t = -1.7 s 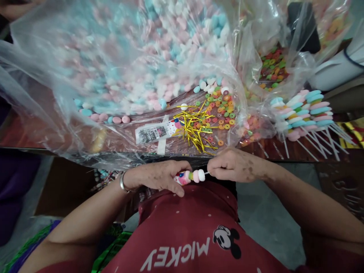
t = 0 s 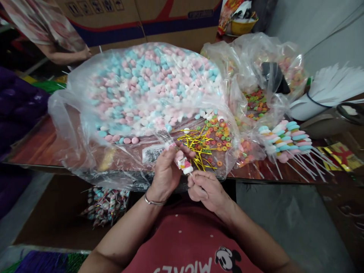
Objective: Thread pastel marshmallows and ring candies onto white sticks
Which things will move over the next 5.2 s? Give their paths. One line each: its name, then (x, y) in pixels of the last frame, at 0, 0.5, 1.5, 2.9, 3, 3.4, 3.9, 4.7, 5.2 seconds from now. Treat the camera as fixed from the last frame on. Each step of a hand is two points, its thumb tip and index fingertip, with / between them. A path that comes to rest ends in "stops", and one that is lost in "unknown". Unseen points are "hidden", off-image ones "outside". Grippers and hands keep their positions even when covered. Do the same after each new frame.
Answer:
pink and white marshmallow skewer: (183, 162) (180, 162) (179, 164) (177, 165) (172, 162) (174, 156) (171, 148) hidden hidden
clear printed candy sleeve: (175, 151) (172, 155) (172, 154) (172, 156) (166, 154) (168, 148) (167, 141) hidden hidden
left hand: (176, 145)/(182, 145) (164, 137)/(168, 143) (166, 143)/(178, 145) (173, 144)/(177, 145) (172, 142)/(173, 148) (179, 147)/(182, 148) (185, 154)/(189, 166) (192, 187)/(192, 192) (185, 186)/(195, 179)
right hand: (192, 176)/(190, 185) (191, 179)/(192, 188) (190, 181)/(188, 190) (185, 176)/(182, 186) (187, 181)/(188, 191) (187, 178)/(189, 190) (185, 176)/(183, 182) (200, 183)/(200, 188) (195, 178)/(202, 188)

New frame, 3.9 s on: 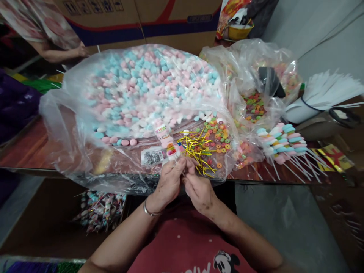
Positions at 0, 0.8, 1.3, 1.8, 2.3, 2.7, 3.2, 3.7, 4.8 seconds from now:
pink and white marshmallow skewer: (172, 151) hidden hidden (172, 149) (179, 144) (179, 145) (198, 146) (195, 145) (200, 130)
clear printed candy sleeve: (168, 143) hidden hidden (176, 144) (182, 139) (182, 140) (202, 142) (198, 141) (203, 126)
gold twist tie: hidden hidden hidden hidden hidden (208, 142) (200, 154) (185, 156) (194, 150)
left hand: (187, 157)/(191, 169) (194, 190)/(193, 195) (186, 189)/(197, 182) (166, 160)/(166, 168) (178, 157)/(177, 164) (177, 158)/(177, 164) (188, 158)/(187, 168) (186, 157)/(187, 160) (192, 151)/(196, 150)
right hand: (186, 178)/(183, 184) (201, 185)/(201, 191) (196, 181)/(203, 191) (202, 158)/(204, 161) (207, 150)/(204, 154) (212, 147)/(207, 145) (204, 148)/(200, 153) (193, 157)/(193, 165) (197, 141)/(194, 145)

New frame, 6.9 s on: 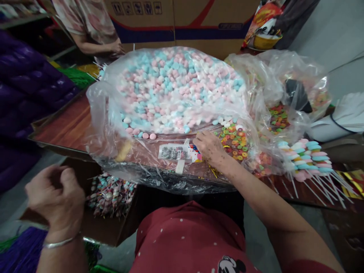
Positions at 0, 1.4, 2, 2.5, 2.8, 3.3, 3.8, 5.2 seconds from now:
clear printed candy sleeve: (178, 152) (181, 150) (214, 160) (229, 169) (233, 175) (231, 171) (215, 164) (209, 171)
left hand: (69, 172)/(71, 170) (188, 147)/(190, 143) (212, 170)/(211, 166) (222, 173)/(215, 175) (224, 175)/(218, 180) (224, 172)/(222, 176) (210, 168)/(213, 169) (201, 171)/(198, 177)
right hand: (195, 143)/(195, 146) (193, 144)/(194, 148) (215, 161)/(213, 155) (234, 167)/(232, 175) (239, 172)/(234, 177) (302, 169)/(298, 167) (347, 180)/(332, 175) (254, 177)/(246, 174)

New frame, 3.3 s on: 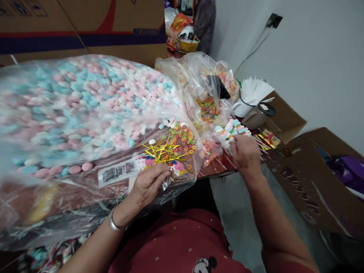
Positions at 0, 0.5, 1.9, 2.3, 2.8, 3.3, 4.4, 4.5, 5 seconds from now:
clear printed candy sleeve: (175, 168) (162, 168) (157, 178) (157, 180) (155, 179) (150, 187) (129, 162) (118, 172) (134, 166)
pink, white and blue marshmallow skewer: hidden hidden (174, 171) (171, 174) (164, 177) (162, 181) (151, 171) (142, 179) (148, 177)
left hand: (170, 172)/(172, 176) (158, 173)/(164, 172) (149, 181)/(150, 187) (148, 180)/(150, 185) (162, 185)/(164, 180) (159, 196)/(157, 188) (112, 177)/(117, 165) (114, 161)/(123, 154) (141, 158)/(145, 157)
right hand: (230, 143)/(229, 141) (255, 140)/(249, 139) (196, 165)/(190, 165) (192, 167)/(189, 168) (182, 172)/(182, 175) (183, 174)/(183, 177) (169, 185)/(167, 189) (166, 188)/(162, 192) (162, 190)/(161, 198)

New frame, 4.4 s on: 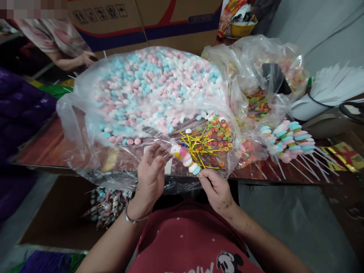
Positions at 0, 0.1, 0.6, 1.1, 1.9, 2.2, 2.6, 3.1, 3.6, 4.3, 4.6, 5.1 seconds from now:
clear printed candy sleeve: (170, 147) (165, 152) (175, 151) (171, 151) (172, 149) (170, 149) (174, 151) (173, 154) (171, 140) (169, 149) (173, 140) (171, 148)
pink, white and blue marshmallow skewer: (187, 160) (180, 164) (185, 164) (180, 164) (180, 162) (179, 162) (183, 161) (180, 162) (183, 158) (181, 160) stops
left hand: (162, 155)/(163, 146) (165, 142)/(169, 139) (183, 145)/(184, 145) (179, 143)/(179, 144) (169, 139)/(175, 140) (176, 139)/(175, 140) (179, 143)/(180, 146) (166, 140)/(177, 139) (182, 147)/(183, 146) (169, 139)/(173, 142) (183, 146)/(184, 146) (180, 144)/(180, 141)
right hand: (201, 177)/(198, 181) (198, 180)/(193, 182) (194, 180)/(192, 187) (192, 183)/(188, 187) (192, 180)/(190, 188) (193, 180)/(187, 180) (195, 175)/(190, 182) (192, 179)/(191, 187) (190, 175)/(188, 182) (191, 175)/(189, 182) (188, 175)/(187, 184) (188, 173)/(187, 181)

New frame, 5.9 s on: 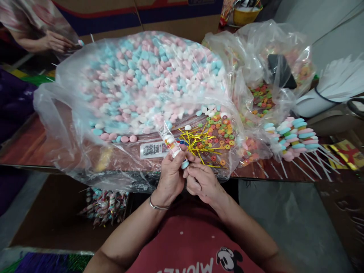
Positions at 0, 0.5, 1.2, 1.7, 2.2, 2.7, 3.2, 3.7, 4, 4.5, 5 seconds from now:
clear printed candy sleeve: (171, 142) (172, 146) (170, 149) (172, 146) (169, 142) (162, 149) (162, 155) (164, 156) (168, 156) (176, 141) hidden
pink, white and blue marshmallow skewer: (178, 154) (178, 155) (175, 155) (177, 152) (175, 149) (170, 156) (168, 160) (169, 160) (172, 159) (178, 147) hidden
left hand: (182, 148)/(184, 147) (178, 136)/(179, 144) (176, 134)/(176, 139) (168, 140)/(181, 141) (185, 151)/(187, 149) (169, 139)/(169, 138) (159, 133)/(163, 144) (156, 131)/(162, 140) (166, 135)/(170, 145) (192, 156)/(198, 161) (198, 189)/(186, 201)
right hand: (187, 168)/(186, 176) (191, 176)/(190, 181) (190, 175)/(187, 181) (192, 170)/(192, 179) (193, 167)/(188, 176) (186, 177)/(184, 182) (188, 181)/(185, 186) (189, 180)/(186, 186) (186, 177)/(182, 183) (185, 167)/(184, 177) (197, 190)/(183, 185)

